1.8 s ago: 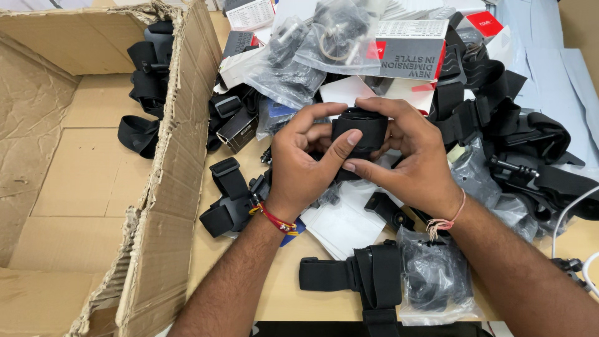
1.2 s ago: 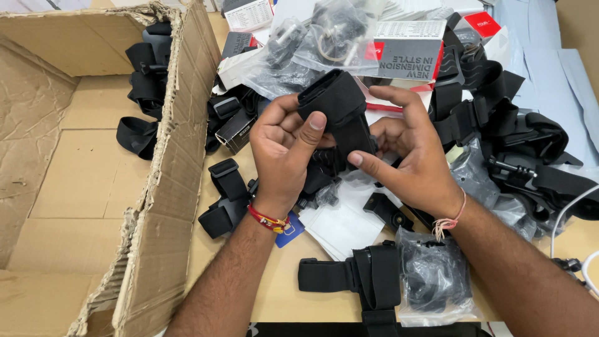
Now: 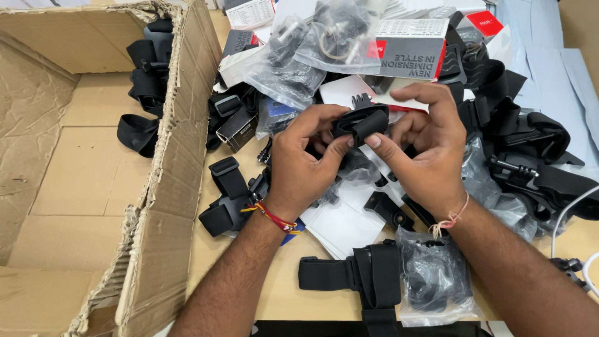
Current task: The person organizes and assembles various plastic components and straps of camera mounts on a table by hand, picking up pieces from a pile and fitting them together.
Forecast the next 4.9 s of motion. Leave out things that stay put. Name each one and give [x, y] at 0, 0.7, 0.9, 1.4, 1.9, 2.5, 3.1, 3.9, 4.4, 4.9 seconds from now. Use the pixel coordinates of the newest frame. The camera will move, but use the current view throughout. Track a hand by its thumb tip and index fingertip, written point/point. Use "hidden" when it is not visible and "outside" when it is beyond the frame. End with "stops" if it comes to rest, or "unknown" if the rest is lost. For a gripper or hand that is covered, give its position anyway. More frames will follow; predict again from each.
black head strap with pronged mount: [361, 122] [360, 133] [359, 138] [354, 135] [353, 116] [92, 125] [125, 183] stops
black head strap with buckles: [365, 277] [365, 277] [365, 277] [365, 277] [365, 277] [365, 277] [365, 277] [350, 277] [378, 206] [329, 149]
left hand: [353, 136]/[347, 112] [366, 144]/[352, 126] [371, 150]/[350, 130] [368, 151]/[351, 125] [289, 110]/[298, 92] [322, 118]/[310, 101] [330, 131]/[316, 110] [329, 117]/[323, 112] [335, 119]/[329, 115] [316, 113]/[303, 109]
right hand: [372, 140]/[397, 96] [364, 152]/[377, 108] [372, 155]/[380, 102] [363, 145]/[368, 107] [365, 133]/[368, 100] [139, 134]/[91, 107] [155, 131]/[147, 129] [367, 322]/[331, 260] [388, 222]/[382, 177] [397, 254]/[371, 178]

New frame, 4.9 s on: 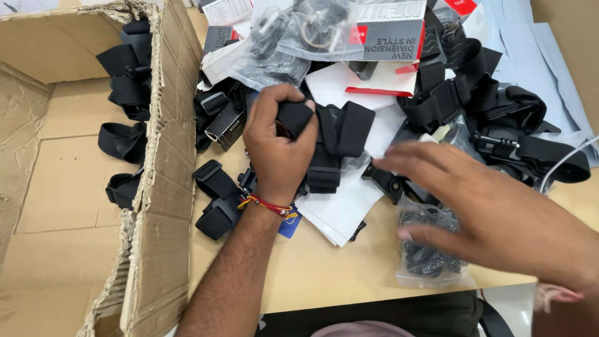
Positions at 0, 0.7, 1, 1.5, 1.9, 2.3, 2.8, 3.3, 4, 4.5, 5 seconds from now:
black head strap with buckles: [326, 139] [311, 122] [317, 125] stops
clear bag of black mount parts: [431, 245] [360, 58] [309, 46] stops
stack of white envelopes: [340, 208] [340, 208] [340, 208] [371, 223] [437, 234] [493, 232] [485, 213] [485, 213] [472, 212] [452, 197] [452, 197]
black phone clamp: [385, 182] [385, 182] [385, 182] [430, 208] [465, 199] [487, 202] [502, 184] [517, 166] stops
tangled bunch of black straps: [519, 136] [519, 136] [519, 136] [519, 136] [519, 136] [519, 136] [539, 65] [532, 47] stops
crumpled clear bag of accessories: [461, 139] [461, 139] [461, 139] [461, 139] [461, 139] [461, 139] [494, 119] [503, 108] stops
white plug adapter: [434, 153] [434, 153] [434, 153] [434, 153] [434, 153] [434, 153] [444, 127] [464, 137] stops
left hand: [313, 103]/[300, 100] [294, 115]/[294, 89] [306, 109]/[276, 73] [320, 109]/[292, 82] [318, 109]/[295, 84] [319, 110]/[298, 85] [320, 110]/[300, 86] [321, 112]/[299, 86] [321, 113]/[301, 87] [321, 111]/[301, 87] [306, 108]/[288, 83]
right hand: [399, 233]/[370, 163] [365, 110]/[382, 30] [336, 249]/[319, 214] [365, 287]/[353, 252] [466, 276]/[465, 259] [469, 234]/[497, 219] [449, 148]/[480, 99] [467, 177]/[511, 160] [506, 256]/[512, 182] [488, 277]/[475, 236] [306, 124]/[320, 123]

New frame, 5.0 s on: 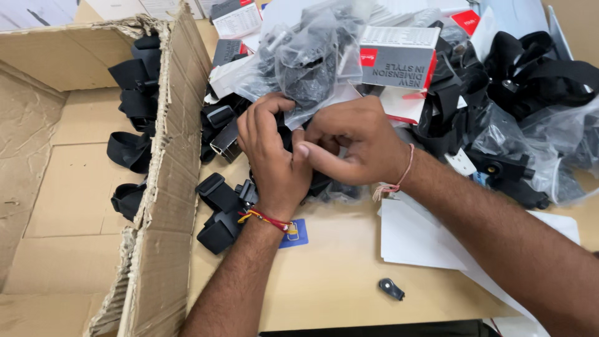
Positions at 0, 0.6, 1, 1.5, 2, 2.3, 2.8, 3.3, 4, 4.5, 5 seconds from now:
clear bag of black mount parts: [309, 67] [309, 67] [309, 67] [309, 67] [317, 71] [311, 67] [312, 61] [312, 61] [337, 92] [317, 113] [293, 83]
left hand: [304, 130]/[288, 105] [289, 125]/[273, 93] [303, 128]/[290, 101] [308, 130]/[294, 105] [307, 130]/[295, 107] [300, 135]/[288, 104] [291, 126]/[258, 89] [306, 141]/[286, 95] [304, 122]/[286, 101] [321, 130]/[296, 97] [256, 122]/[273, 109]
right hand: [303, 148]/[317, 147] [349, 108]/[345, 125] [332, 112]/[338, 126] [335, 122]/[345, 132] [321, 114]/[331, 127] [315, 110]/[329, 123] [308, 167]/[297, 113] [336, 118]/[341, 70] [324, 108]/[356, 75] [329, 125]/[327, 72] [315, 58]/[298, 45]

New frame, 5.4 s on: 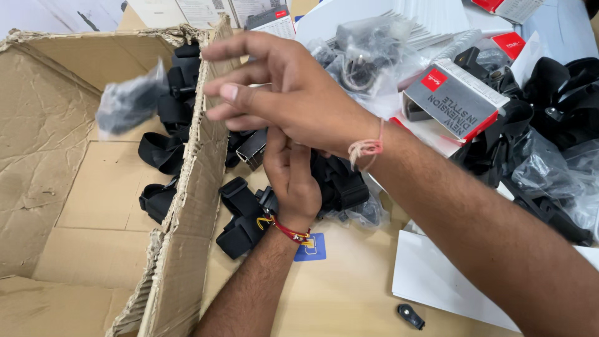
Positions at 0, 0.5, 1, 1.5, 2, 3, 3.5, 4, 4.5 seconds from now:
black head strap with buckles: [340, 178] [340, 157] [333, 166] [393, 110] [344, 133] [352, 127] [357, 134] [368, 132] [366, 132]
left hand: [299, 135]/[307, 119] [302, 138]/[308, 122] [281, 138]/[282, 123] [366, 162]/[321, 103] [336, 136]/[303, 105] [332, 131]/[289, 103] [341, 144]/[320, 134] [349, 148]/[344, 136] [369, 153]/[327, 121]
right hand: [228, 88]/[210, 54] [353, 128]/[348, 119] [342, 176]/[333, 138] [404, 76]/[403, 70] [366, 113]/[387, 63] [374, 114]/[376, 81] [370, 100]/[363, 104] [385, 89]/[366, 126] [367, 117]/[350, 127]

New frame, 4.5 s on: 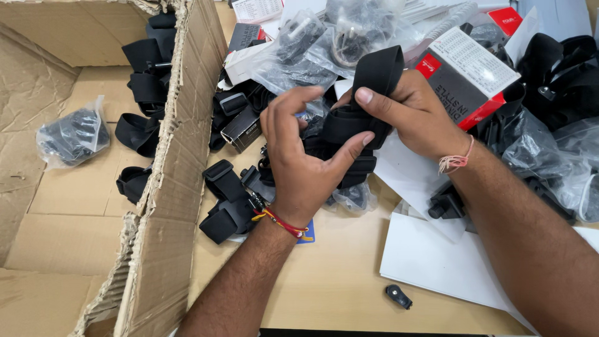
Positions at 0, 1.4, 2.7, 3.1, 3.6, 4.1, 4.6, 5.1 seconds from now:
black head strap with buckles: [360, 108] [329, 106] [299, 98] [305, 98] [334, 102] [348, 105] [353, 115] [355, 130]
left hand: [363, 134]/[318, 98] [324, 115]/[306, 92] [276, 95]/[269, 77] [305, 101]/[275, 75] [335, 116]/[327, 83] [340, 121]/[344, 91] [330, 132]/[346, 95] [346, 125]/[347, 99]
right hand: [361, 94]/[343, 106] [352, 135]/[337, 115] [343, 128]/[340, 102] [352, 131]/[342, 133] [354, 113]/[354, 105] [362, 89]/[363, 83] [367, 108]/[365, 52] [363, 104]/[363, 84]

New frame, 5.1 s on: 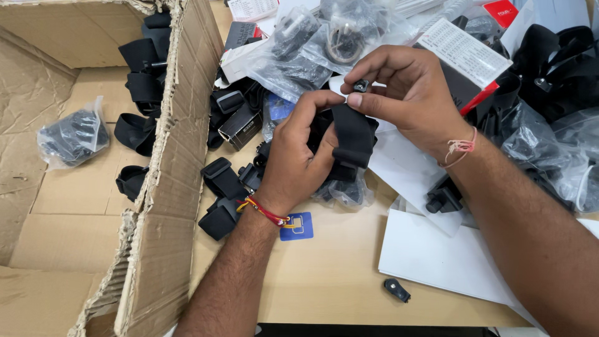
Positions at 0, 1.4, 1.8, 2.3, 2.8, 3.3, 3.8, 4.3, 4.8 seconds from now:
black head strap with buckles: [348, 129] [302, 93] [322, 101] [328, 102] [333, 100] [154, 113] [133, 169] stops
left hand: [339, 124]/[339, 98] [288, 93]/[273, 82] [324, 109]/[310, 81] [336, 121]/[325, 81] [343, 125]/[314, 75] [354, 133]/[330, 91] [353, 141]/[334, 106] [292, 98]/[311, 96] [265, 107]/[283, 117]
right hand: [355, 103]/[355, 84] [332, 137]/[329, 110] [334, 126]/[340, 114] [341, 105]/[347, 93] [341, 100]/[342, 71] [180, 121]/[177, 97] [194, 126]/[167, 130] [341, 136]/[333, 130] [335, 181]/[317, 150]

